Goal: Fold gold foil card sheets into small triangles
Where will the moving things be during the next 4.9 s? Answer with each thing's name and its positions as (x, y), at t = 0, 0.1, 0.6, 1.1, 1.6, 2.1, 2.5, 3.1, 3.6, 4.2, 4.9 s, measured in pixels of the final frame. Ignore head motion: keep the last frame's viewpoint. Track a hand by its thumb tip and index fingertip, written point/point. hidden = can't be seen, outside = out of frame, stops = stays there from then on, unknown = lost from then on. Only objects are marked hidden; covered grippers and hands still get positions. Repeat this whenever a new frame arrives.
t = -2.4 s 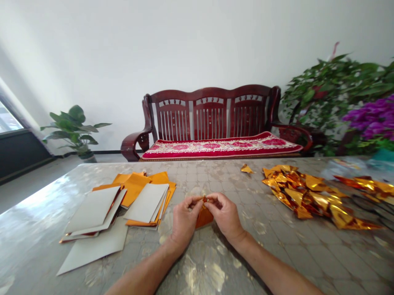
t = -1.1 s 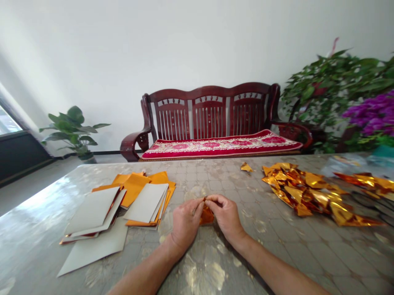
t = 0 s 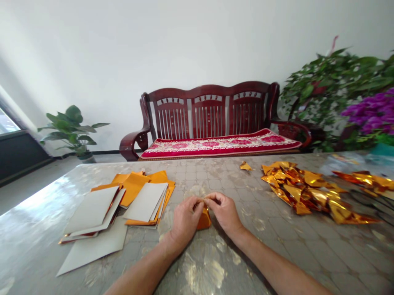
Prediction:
folded gold foil sheet: (204, 217) (203, 217) (203, 217) (202, 217) (204, 211) (203, 206) (203, 198) (201, 197) (201, 198) stops
left hand: (201, 203)/(204, 206) (200, 203)/(202, 208) (198, 202)/(200, 207) (199, 202)/(202, 208) (202, 204)/(204, 203) (199, 202)/(198, 196) (201, 201)/(199, 200) (199, 198)/(199, 202) (197, 196)/(193, 199) (195, 197)/(192, 202) (194, 195)/(185, 194)
right hand: (205, 199)/(205, 201) (205, 200)/(205, 201) (206, 200)/(204, 202) (205, 200)/(205, 204) (207, 198)/(209, 201) (209, 195)/(210, 199) (213, 191)/(214, 194) (209, 198)/(212, 199) stops

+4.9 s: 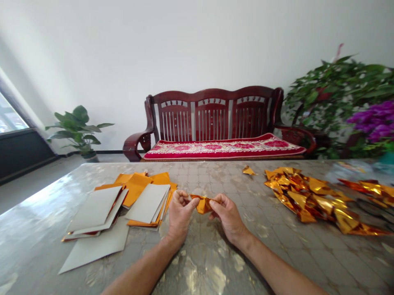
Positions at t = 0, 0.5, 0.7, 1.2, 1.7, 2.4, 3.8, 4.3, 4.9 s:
left hand: (197, 198)/(188, 197) (197, 197)/(194, 198) (195, 196)/(195, 197) (196, 203)/(198, 199) (197, 204)/(196, 203) (195, 202)/(193, 200) (196, 209)/(204, 210) (196, 210)/(202, 215) (198, 212)/(202, 216)
right hand: (210, 200)/(213, 205) (207, 201)/(213, 207) (208, 201)/(213, 206) (208, 203)/(213, 206) (209, 202)/(212, 207) (212, 202)/(211, 208) (216, 207)/(204, 209) (214, 211)/(207, 214) (214, 212)/(206, 213)

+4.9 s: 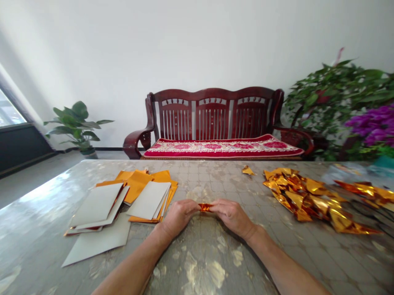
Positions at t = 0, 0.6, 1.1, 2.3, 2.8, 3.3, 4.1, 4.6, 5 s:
left hand: (198, 210)/(202, 213) (198, 209)/(202, 211) (197, 208)/(202, 208) (197, 207)/(198, 211) (197, 207)/(197, 213) (198, 209)/(198, 214) (199, 215)/(202, 217) (198, 211)/(197, 217) (195, 207)/(194, 211)

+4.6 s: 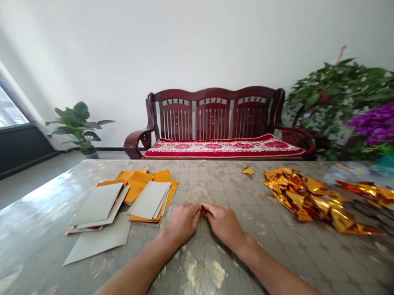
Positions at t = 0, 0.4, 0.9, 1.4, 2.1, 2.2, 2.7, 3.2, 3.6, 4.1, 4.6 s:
left hand: (198, 210)/(198, 216) (195, 206)/(195, 211) (199, 207)/(204, 209) (198, 205)/(199, 210) (196, 206)/(198, 210) (195, 206)/(197, 209) (194, 206)/(196, 210) (198, 206)/(201, 208) (199, 208)/(202, 211) stops
right hand: (208, 211)/(202, 208) (210, 210)/(204, 205) (211, 208)/(208, 210) (213, 206)/(210, 208) (216, 204)/(211, 207) (216, 204)/(210, 207) (216, 204)/(210, 207) (213, 206)/(207, 208) (207, 210)/(204, 209) (208, 209)/(205, 210) (209, 207)/(205, 209)

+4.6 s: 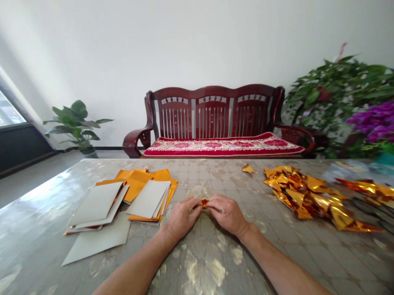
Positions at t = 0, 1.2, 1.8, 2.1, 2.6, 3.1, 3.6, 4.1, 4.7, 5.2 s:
left hand: (200, 207)/(202, 211) (202, 208)/(202, 213) (196, 203)/(200, 204) (196, 204)/(200, 203) (197, 204)/(201, 205) (198, 205)/(203, 208) (196, 201)/(199, 203) (195, 200)/(199, 202) (192, 201)/(197, 197) (190, 200)/(198, 194)
right hand: (209, 206)/(205, 208) (207, 207)/(205, 210) (209, 208)/(202, 205) (211, 206)/(201, 203) (211, 205)/(200, 204) (209, 207)/(199, 207) (220, 210)/(203, 202) (215, 203)/(205, 203) (215, 202)/(209, 202) (220, 203)/(208, 199)

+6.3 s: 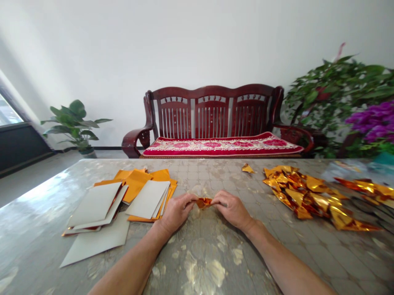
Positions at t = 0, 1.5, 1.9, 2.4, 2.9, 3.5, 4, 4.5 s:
left hand: (194, 202)/(199, 200) (197, 207)/(203, 208) (200, 207)/(204, 209) (197, 205)/(202, 209) (195, 202)/(200, 203) (192, 206)/(197, 207) (189, 206)/(194, 208) (193, 213)/(199, 205)
right hand: (216, 203)/(210, 206) (215, 205)/(206, 207) (211, 206)/(203, 208) (206, 208)/(200, 210) (213, 204)/(205, 205) (213, 206)/(205, 208) (210, 206)/(202, 208) (219, 206)/(215, 208)

